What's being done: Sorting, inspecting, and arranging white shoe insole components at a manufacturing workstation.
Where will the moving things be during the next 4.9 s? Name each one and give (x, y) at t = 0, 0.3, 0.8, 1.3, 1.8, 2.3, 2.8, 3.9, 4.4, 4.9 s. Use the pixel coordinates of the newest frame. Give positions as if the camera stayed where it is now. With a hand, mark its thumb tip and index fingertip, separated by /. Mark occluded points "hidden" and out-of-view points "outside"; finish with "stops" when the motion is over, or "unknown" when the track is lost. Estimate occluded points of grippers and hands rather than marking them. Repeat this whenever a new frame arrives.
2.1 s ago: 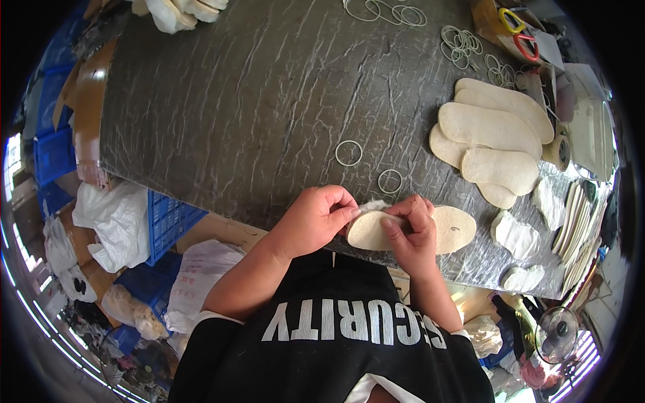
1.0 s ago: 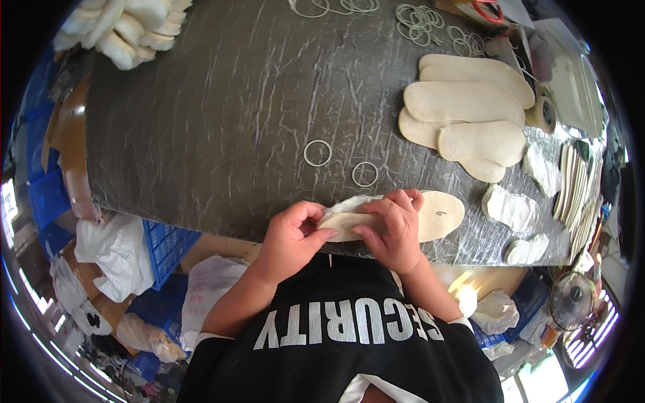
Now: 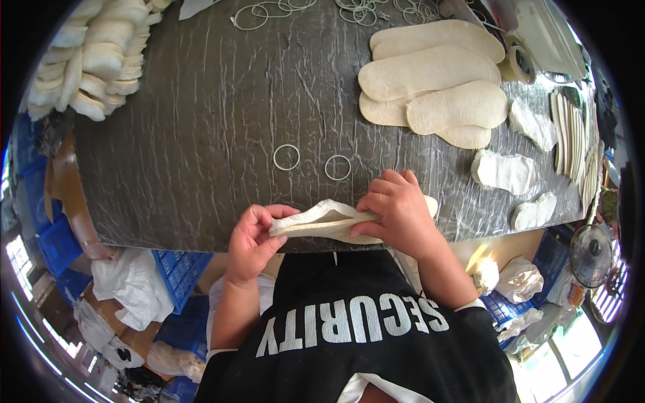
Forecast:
beige insole with white fleece lining: (353, 222) (346, 227) (355, 219) (365, 215) (370, 211) (371, 209) (370, 208) (371, 199) (381, 193) (379, 197)
left hand: (287, 240)/(272, 225) (327, 253)/(328, 189) (314, 216)/(313, 216) (314, 203)/(312, 205) (298, 218)/(295, 223) (293, 214)/(281, 207) (300, 222)/(293, 221) (298, 188)/(289, 191) (308, 191)/(301, 185) (307, 185)/(301, 185)
right hand: (355, 234)/(363, 212) (353, 245)/(359, 223) (352, 233)/(356, 212) (333, 255)/(338, 242) (333, 234)/(331, 228) (335, 230)/(334, 220) (381, 210)/(393, 182) (383, 230)/(374, 171) (341, 200)/(340, 168) (338, 202)/(344, 190)

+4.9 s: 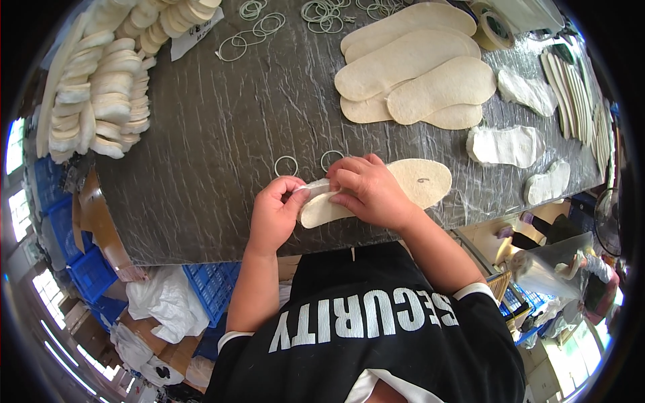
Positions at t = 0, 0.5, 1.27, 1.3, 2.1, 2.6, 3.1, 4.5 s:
beige insole with white fleece lining: (375, 191) (374, 194) (403, 234) (405, 236) (430, 250) (423, 245) (428, 240) (423, 239)
left hand: (307, 190)/(302, 191) (304, 190)/(302, 193) (343, 213)/(340, 212) (348, 216)/(345, 215) (399, 237)/(392, 235) (383, 229)/(375, 229) (390, 222)/(382, 222) (383, 221)/(375, 222)
right hand: (336, 201)/(339, 190) (337, 201)/(340, 182) (363, 216)/(374, 207) (365, 218)/(376, 210) (394, 236)/(401, 227) (386, 236)/(394, 226) (395, 231)/(400, 220) (389, 230)/(396, 220)

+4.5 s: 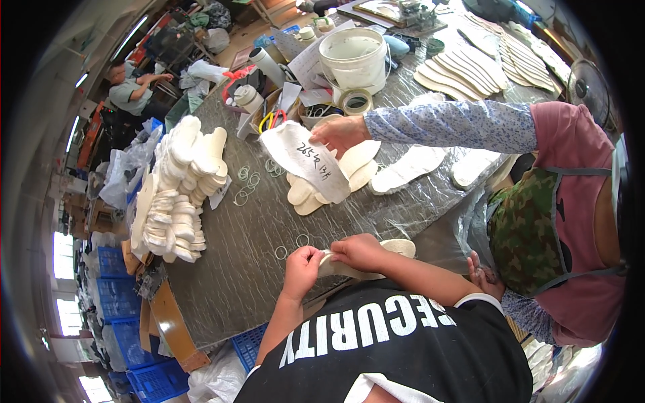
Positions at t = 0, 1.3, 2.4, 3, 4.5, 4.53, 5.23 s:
beige insole with white fleece lining: (363, 260) (366, 260) (359, 255) (356, 244) (377, 235) (375, 235) (357, 226)
left hand: (321, 255)/(320, 258) (323, 260)/(323, 263) (308, 263)/(311, 267) (307, 239)/(310, 242) (336, 209)/(334, 216) (335, 209)/(333, 216) (307, 202)/(318, 209)
right hand: (332, 260)/(339, 256) (335, 265)/(341, 260) (321, 267)/(327, 261) (322, 245)/(324, 241) (344, 225)/(347, 219) (342, 225)/(345, 219) (334, 223)/(339, 217)

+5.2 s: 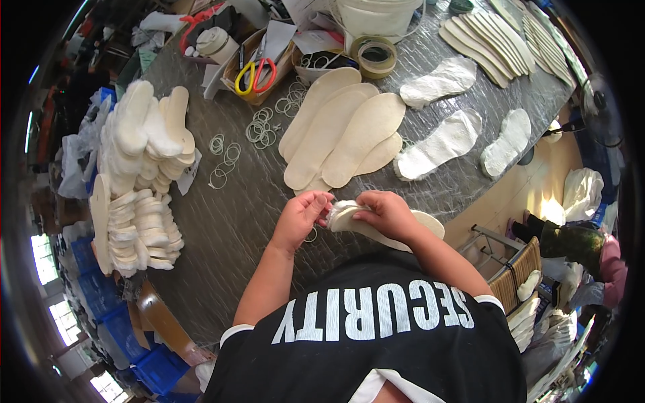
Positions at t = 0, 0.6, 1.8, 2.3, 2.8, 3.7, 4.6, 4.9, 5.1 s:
beige insole with white fleece lining: (385, 224) (382, 221) (386, 216) (371, 218) (374, 212) (393, 253) (351, 246) (346, 250) (346, 250)
left hand: (320, 195)/(332, 200) (333, 206)/(331, 210) (335, 201)/(337, 201) (335, 201)/(336, 191) (324, 186)/(334, 192) (359, 258)/(359, 230) (338, 275)/(323, 263) (350, 257)/(323, 230) (349, 258)/(323, 231)
right hand: (354, 219)/(358, 208) (347, 214)/(347, 201) (352, 205)/(359, 201) (364, 213)/(370, 205) (372, 196)/(375, 203) (383, 259)/(358, 241) (384, 263)/(366, 237) (373, 255)/(353, 224) (376, 252)/(356, 224)

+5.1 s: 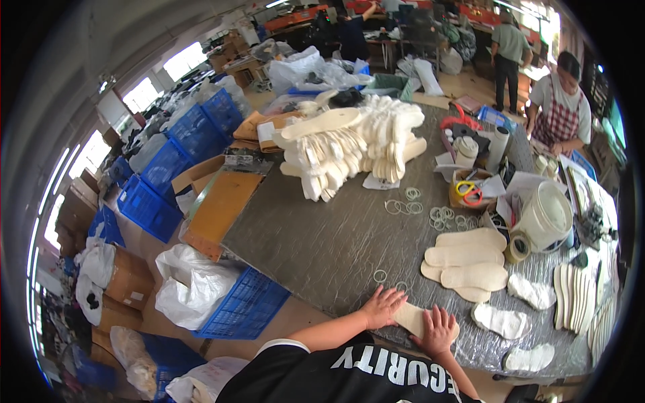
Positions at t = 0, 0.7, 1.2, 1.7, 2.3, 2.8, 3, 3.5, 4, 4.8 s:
white fleece insole with black handwriting: hidden (325, 119) (325, 119) (325, 119) (331, 122) (358, 154) (384, 189) outside outside hidden
left hand: (394, 327)/(405, 296) (318, 311)/(329, 301) (274, 291)/(280, 288) (265, 176)/(266, 176) (324, 127)/(325, 128) unknown
right hand: (410, 341)/(424, 312) (354, 300)/(356, 291) (317, 282)/(317, 273) (312, 254)/(311, 237) (310, 250)/(306, 239) (302, 233)/(310, 222) (330, 257)/(344, 229) outside unknown

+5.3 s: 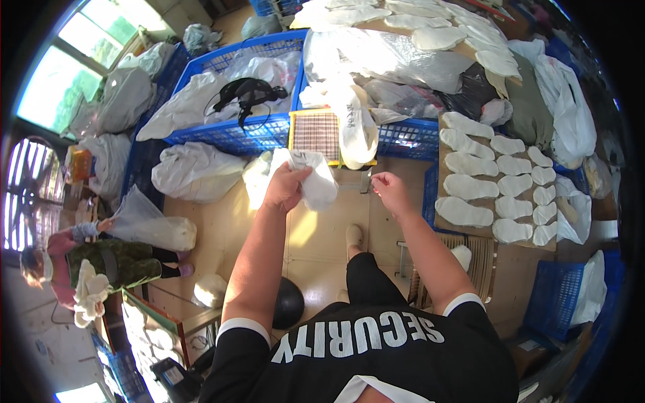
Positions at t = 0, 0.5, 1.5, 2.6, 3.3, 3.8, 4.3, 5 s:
white fleece insole with black handwriting: (308, 178) (357, 97) (358, 100) (358, 124) (358, 124) (358, 124) (358, 124) (352, 104)
left hand: (310, 167)/(315, 160) (357, 94)/(355, 92) (365, 122)/(365, 114) (367, 147)/(369, 134) (374, 137)/(374, 130) (411, 300)/(413, 297) (422, 261)/(423, 257) (353, 124)/(345, 122)
right hand: (371, 181)/(369, 180) (364, 119)/(363, 113) (367, 112)/(369, 111) (375, 110)/(376, 106) (396, 284)/(399, 281) (415, 391)/(416, 389) (396, 381)/(399, 379) (392, 388)/(393, 387)

